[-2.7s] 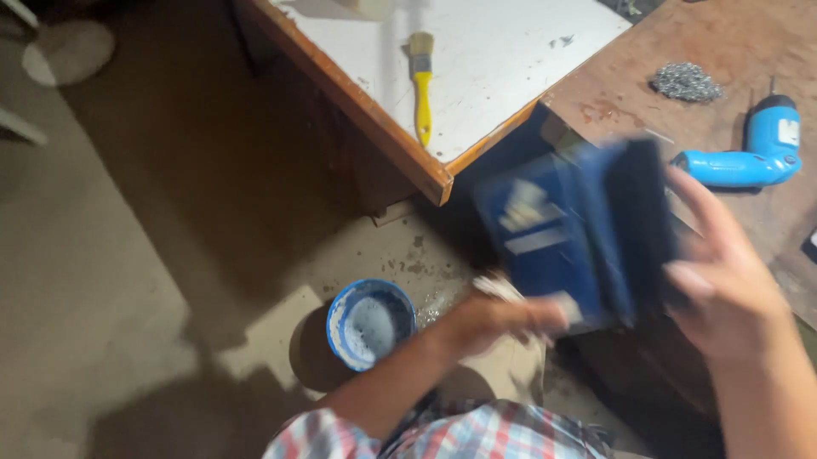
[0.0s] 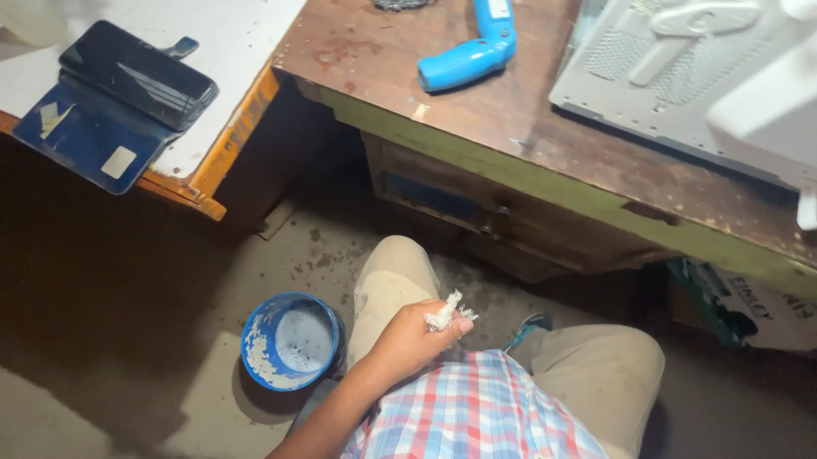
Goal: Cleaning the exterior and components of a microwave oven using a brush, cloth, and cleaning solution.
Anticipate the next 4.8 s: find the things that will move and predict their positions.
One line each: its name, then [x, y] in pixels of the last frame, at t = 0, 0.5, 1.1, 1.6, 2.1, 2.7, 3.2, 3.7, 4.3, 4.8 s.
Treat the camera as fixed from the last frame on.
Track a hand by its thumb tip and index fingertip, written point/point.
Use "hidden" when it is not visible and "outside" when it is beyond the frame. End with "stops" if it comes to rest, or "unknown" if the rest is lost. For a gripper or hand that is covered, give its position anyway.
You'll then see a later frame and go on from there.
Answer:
crumpled white rag: [449, 314] [443, 305] [429, 300] [440, 301] outside outside [639, 445] [591, 385] [555, 407] [618, 370]
grey metal tray: hidden hidden hidden outside outside outside [603, 373] [584, 366] [625, 395] hidden
left hand: [468, 323]/[455, 335] [460, 311]/[441, 325] [443, 303]/[433, 307] [423, 281]/[469, 305] outside/[792, 321] outside [578, 326]/[603, 308] [594, 292]/[572, 295] [634, 337]/[615, 336] unknown

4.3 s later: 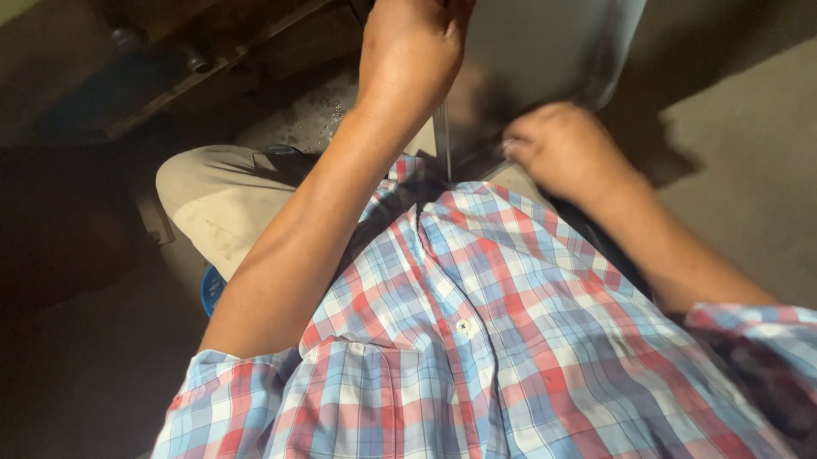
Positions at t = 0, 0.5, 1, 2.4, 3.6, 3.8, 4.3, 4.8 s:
crumpled white rag: [513, 147] [548, 35] [479, 62] [452, 110] hidden hidden [427, 82] [397, 75]
grey metal tray: [536, 64] hidden hidden [533, 3] [477, 14] [496, 11] outside outside
right hand: [528, 138]/[541, 142] [563, 39]/[554, 21] [480, 77]/[478, 70] [448, 87]/[443, 85] [521, 57]/[514, 45] [463, 101]/[449, 83] [443, 83]/[437, 66] [420, 68]/[414, 65]

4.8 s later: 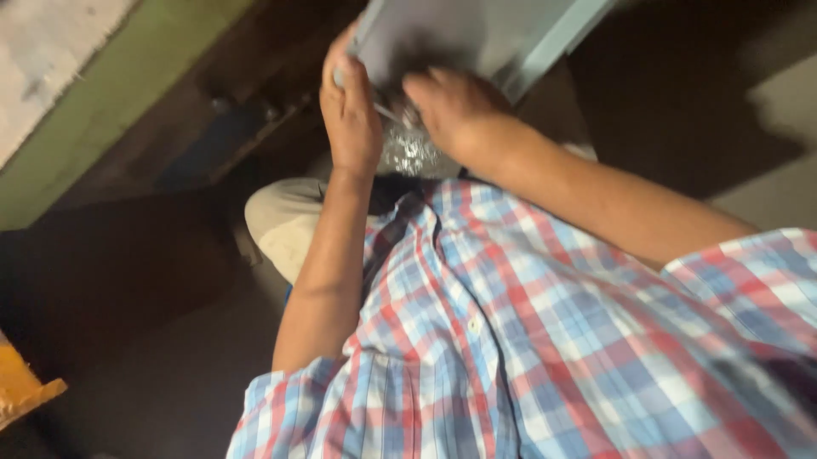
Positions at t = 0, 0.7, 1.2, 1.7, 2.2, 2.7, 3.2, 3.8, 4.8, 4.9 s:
crumpled white rag: [411, 112] [461, 143] [519, 81] [580, 16] outside hidden hidden outside stops
grey metal tray: [466, 36] [463, 41] [470, 52] [494, 50] [484, 45] [498, 15] [476, 28] [464, 35] [467, 22] [467, 33]
left hand: [346, 54]/[360, 22] [340, 46]/[365, 19] [402, 38]/[409, 18] [415, 24]/[418, 7] [410, 13]/outside [384, 7]/outside [398, 2]/outside [385, 15]/[393, 1] [387, 19]/outside [388, 21]/outside
right hand: [430, 106]/[424, 103] [486, 119]/[455, 123] [515, 105]/[525, 102] [588, 24]/[590, 28] outside [426, 51]/[437, 45] outside outside unknown

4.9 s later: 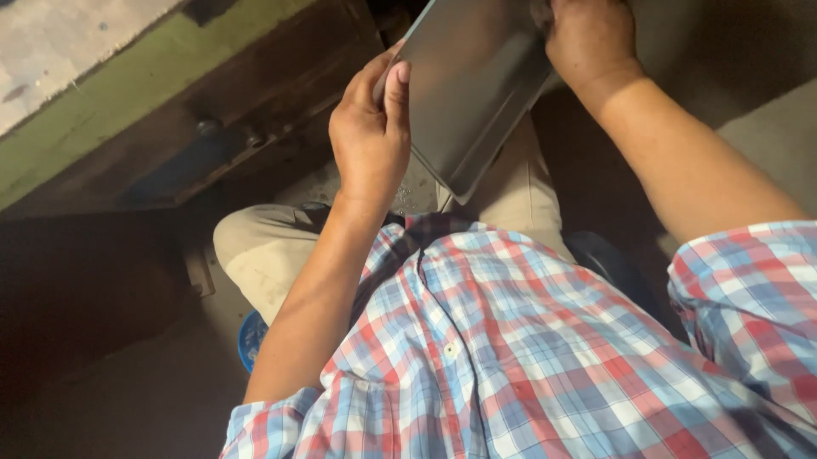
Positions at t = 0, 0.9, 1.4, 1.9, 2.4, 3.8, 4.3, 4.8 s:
crumpled white rag: [541, 15] [487, 111] [452, 173] [438, 136] [476, 143] outside outside outside
grey metal tray: [472, 87] [498, 100] [518, 94] [504, 75] [501, 47] [537, 49] [535, 27] outside
left hand: [402, 70]/[404, 46] [440, 81]/[435, 55] [444, 98]/[452, 64] [403, 99]/[425, 66] [391, 86]/[417, 52] [459, 133]/[465, 91] [390, 80]/[401, 58] outside
right hand: [565, 37]/[562, 39] [458, 188]/[459, 175] [441, 155]/[435, 165] [444, 141]/[443, 148] [487, 139]/[469, 134] outside outside outside

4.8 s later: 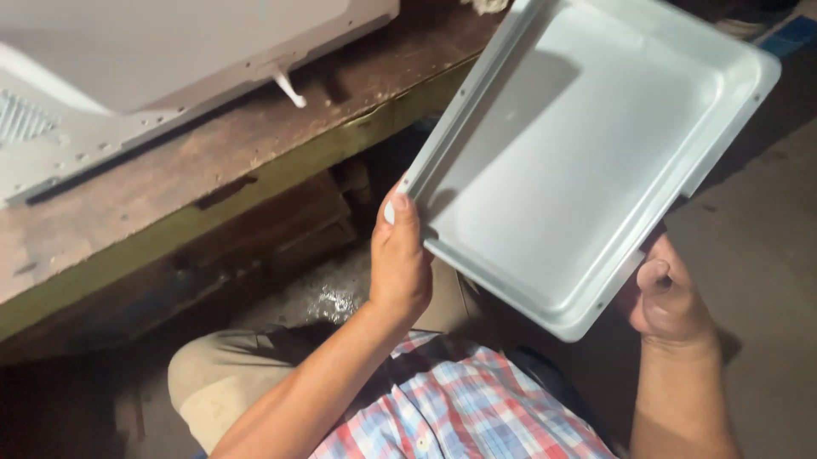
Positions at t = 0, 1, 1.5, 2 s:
grey metal tray: [577, 159] [569, 104] outside outside
left hand: [397, 197]/[418, 170] [444, 258]/[471, 234] [282, 355]/[296, 340] [273, 398]/[243, 384]
right hand: [661, 258]/[636, 220] [650, 167]/[654, 110] [624, 48]/[621, 47] outside

